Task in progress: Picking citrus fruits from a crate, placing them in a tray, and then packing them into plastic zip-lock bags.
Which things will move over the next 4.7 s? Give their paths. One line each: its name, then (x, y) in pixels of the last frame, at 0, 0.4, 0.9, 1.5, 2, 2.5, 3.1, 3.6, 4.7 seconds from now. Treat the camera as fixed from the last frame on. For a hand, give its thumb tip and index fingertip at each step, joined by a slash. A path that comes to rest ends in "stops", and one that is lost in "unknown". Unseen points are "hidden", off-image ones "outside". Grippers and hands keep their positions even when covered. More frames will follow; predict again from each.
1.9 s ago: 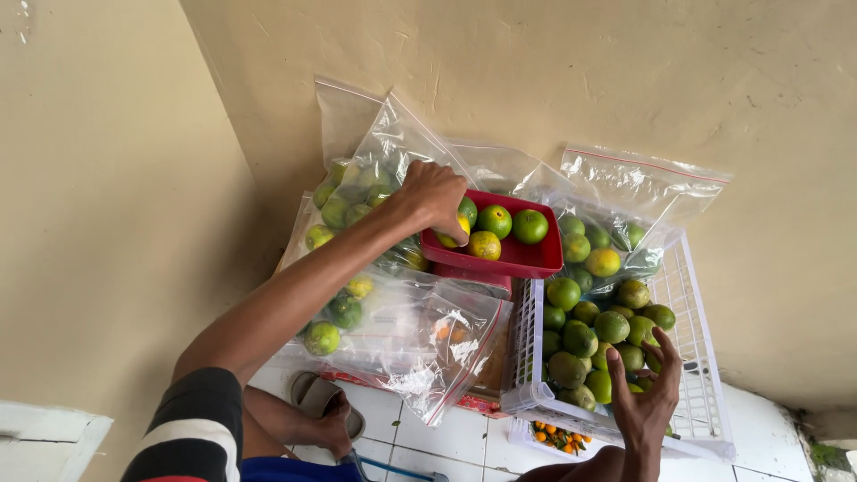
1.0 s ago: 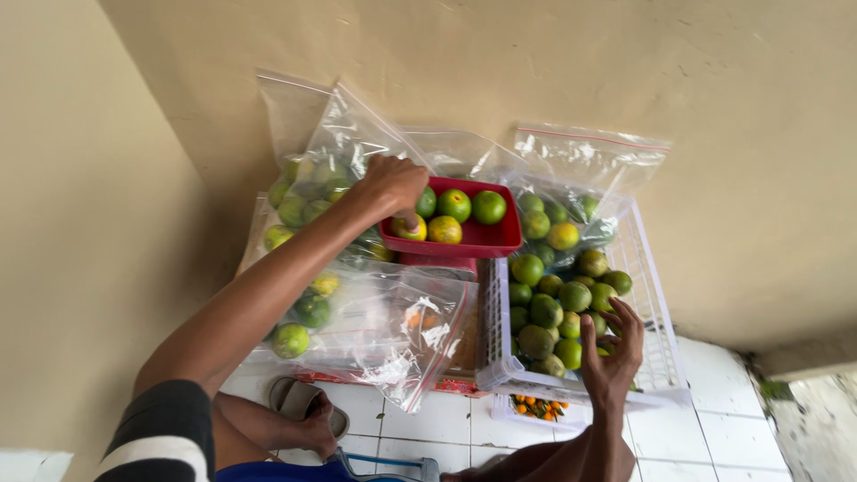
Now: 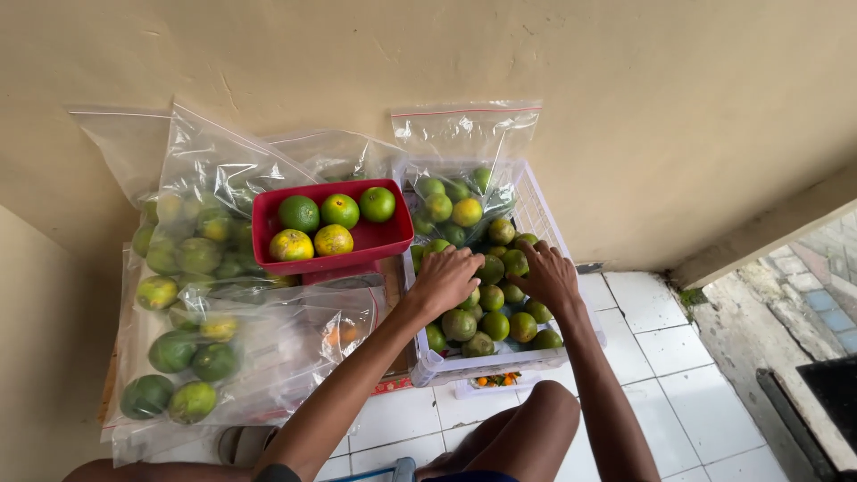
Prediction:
brownish-green citrus fruit: hidden hidden hidden (500, 234) (482, 257) (474, 276) (476, 266) stops
olive-green citrus fruit: (501, 232) (501, 232) (501, 232) (537, 232) (530, 239) (495, 290) (481, 263) (474, 258) (483, 247)
left hand: (478, 278)/(480, 261) (473, 270)/(479, 260) (493, 241)/(509, 232) (496, 239)/(506, 220) (467, 238)/(490, 252) (459, 248)/(482, 294) (494, 282)/(464, 240) (498, 285)/(480, 244) (485, 274)/(471, 238)
right hand: (504, 278)/(519, 247) (508, 294)/(528, 262) (515, 300)/(549, 297) (535, 252)/(530, 235) (546, 255)/(539, 226) (546, 284)/(505, 291) (496, 289)/(542, 283) (501, 289)/(535, 268) (499, 289)/(544, 268)

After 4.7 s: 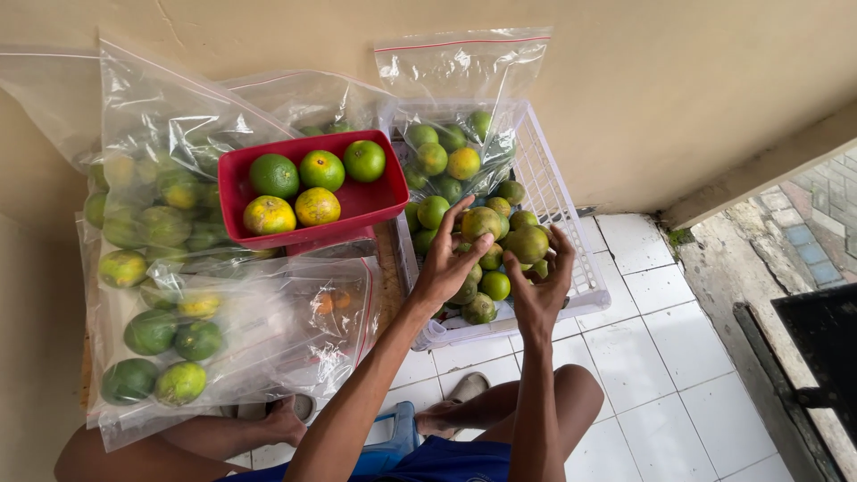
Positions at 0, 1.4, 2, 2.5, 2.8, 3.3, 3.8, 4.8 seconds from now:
left hand: (491, 237)/(473, 195) (492, 251)/(475, 212) (452, 217)/(469, 220) (497, 251)/(462, 194) (460, 213)/(478, 223) (470, 219)/(473, 208) (502, 242)/(484, 200) (467, 217)/(474, 212)
right hand: (505, 253)/(555, 227) (506, 254)/(547, 250) (555, 254)/(531, 253) (509, 259)/(554, 229) (534, 249)/(536, 237) (499, 253)/(543, 246) (533, 243)/(546, 238) (573, 255)/(537, 244)

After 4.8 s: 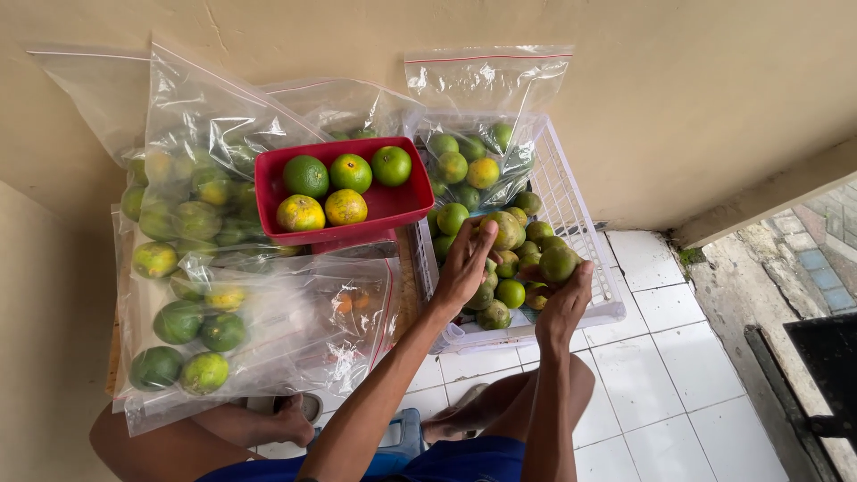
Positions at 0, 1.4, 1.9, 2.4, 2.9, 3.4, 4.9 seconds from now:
brownish-green citrus fruit: (501, 230) (510, 232) (505, 239) (505, 237) (500, 238) (512, 242) (369, 212)
olive-green citrus fruit: (557, 264) (552, 260) (548, 256) (538, 257) (532, 268) hidden hidden
left hand: (489, 223)/(494, 219) (515, 236)/(497, 218) (526, 262)/(510, 212) (519, 259)/(498, 212) (513, 262)/(498, 216) (508, 265)/(503, 209) (321, 420)/(308, 402)
right hand: (592, 264)/(556, 252) (561, 257)/(570, 252) (528, 263)/(560, 237) (543, 247)/(541, 256) (532, 280)/(526, 243) (492, 259)/(526, 240) (400, 170)/(451, 198)

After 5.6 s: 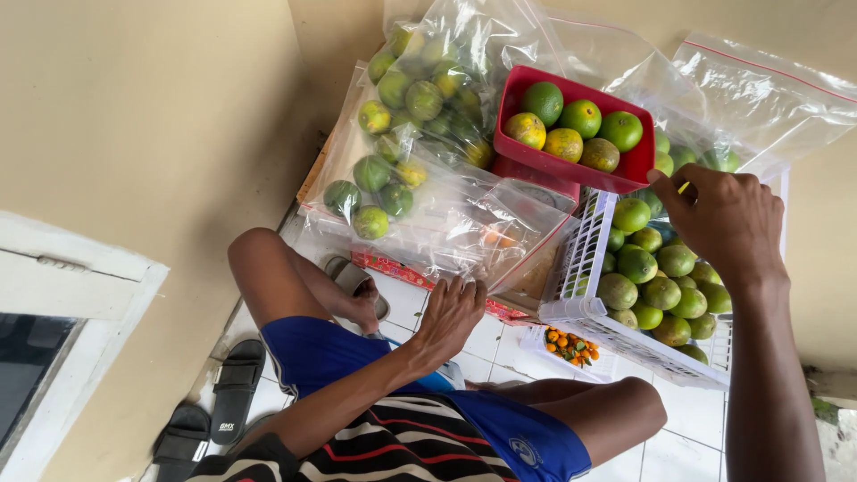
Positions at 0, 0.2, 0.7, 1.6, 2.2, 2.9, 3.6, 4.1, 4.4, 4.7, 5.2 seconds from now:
yellow blemished citrus fruit: (524, 131) (524, 131) (524, 131) (526, 129) (546, 103) (485, 252) (405, 240) (398, 242) stops
yellow citrus fruit: (562, 146) (562, 146) (562, 146) (562, 146) (562, 146) (562, 146) (562, 146) (562, 146) (562, 146) (558, 148) (581, 122)
clear zip-lock bag with citrus: (435, 225) (435, 224) (447, 221) (436, 214) (438, 209) (430, 220) (426, 216) (432, 206) (429, 205) (438, 208) (431, 211)
left hand: (459, 307)/(476, 283) (475, 312)/(492, 295) (497, 287)/(496, 279) (508, 273)/(493, 268) (493, 257)/(499, 254) (516, 274)/(517, 228) (518, 277)/(522, 236) (503, 273)/(495, 252) (503, 264)/(488, 248) (507, 264)/(494, 253) (507, 263)/(489, 263)
right hand: (654, 180)/(676, 203) (649, 184)/(672, 202) (669, 179)/(686, 191) (514, 136)/(545, 140) (533, 104)/(571, 119) (496, 285)/(496, 254) (412, 254)/(405, 214) (446, 237)/(422, 222) (527, 293)/(512, 284) (540, 141)/(604, 163) (558, 123)/(600, 133)

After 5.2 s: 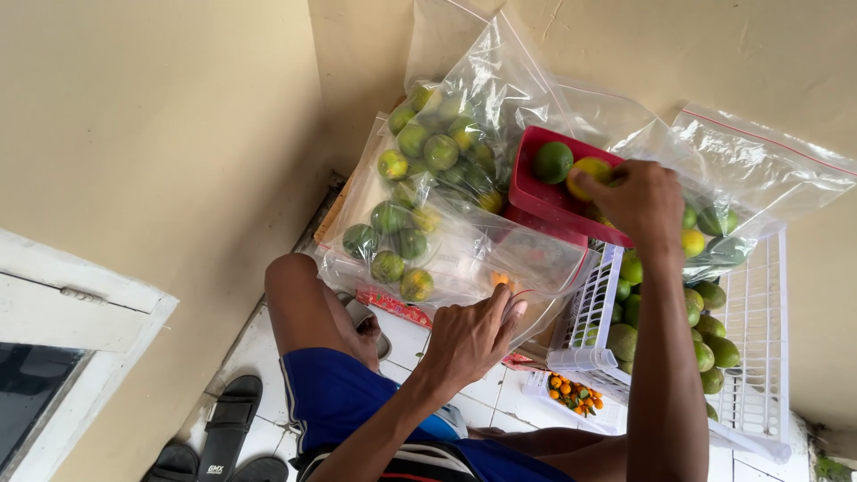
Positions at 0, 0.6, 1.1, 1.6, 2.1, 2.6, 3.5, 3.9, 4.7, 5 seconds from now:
yellow citrus fruit: (589, 178) (482, 298) (435, 257) stops
dark green citrus fruit: (552, 162) (552, 162) (552, 162) (552, 162) (553, 159) (558, 151) (523, 328) (489, 286) (459, 233) (458, 237)
left hand: (523, 311)/(504, 309) (523, 313)/(506, 305) (525, 311)/(510, 298) (517, 307)/(499, 301) (517, 311)/(503, 302) (518, 311)/(498, 310) (502, 299)/(489, 291) (513, 319)/(506, 304) (519, 316)/(508, 313) (519, 311)/(510, 309)
right hand: (570, 179)/(607, 189) (507, 338)/(507, 309) (487, 338)/(475, 316) (557, 337)/(541, 326) (532, 173)/(579, 150) (537, 166)/(577, 146) (518, 341)/(564, 343) (496, 313)/(494, 297) (453, 250)/(470, 236) (475, 278)/(481, 272)

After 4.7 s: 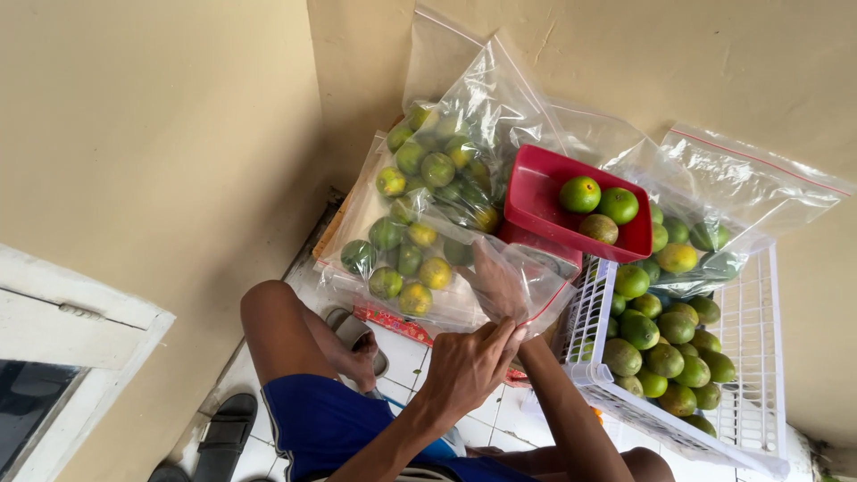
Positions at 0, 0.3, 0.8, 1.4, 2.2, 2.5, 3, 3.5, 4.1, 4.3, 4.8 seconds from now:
green citrus fruit with orange spot: (578, 194) (578, 194) (578, 194) (584, 195) (628, 304) (540, 348) (445, 322) stops
brownish-green citrus fruit: (597, 230) (597, 230) (597, 230) (597, 230) (597, 230) (597, 230) (597, 230) (597, 230) (597, 230) (597, 228) (652, 310)
left hand: (520, 333)/(510, 330) (520, 328)/(511, 326) (517, 330)/(506, 326) (524, 340)/(511, 341) (523, 340)/(496, 344) (530, 340)/(512, 335) (528, 343)/(513, 341) (522, 342)/(508, 338) stops
right hand: (453, 267)/(470, 253) (476, 295)/(482, 288) (509, 366)/(507, 365) (566, 209)/(609, 194) (605, 318)/(658, 292) (528, 363)/(546, 336) (456, 331)/(451, 302) (490, 356)/(484, 347) (594, 234)/(633, 228) (579, 227)/(621, 240) (655, 300)/(653, 316)

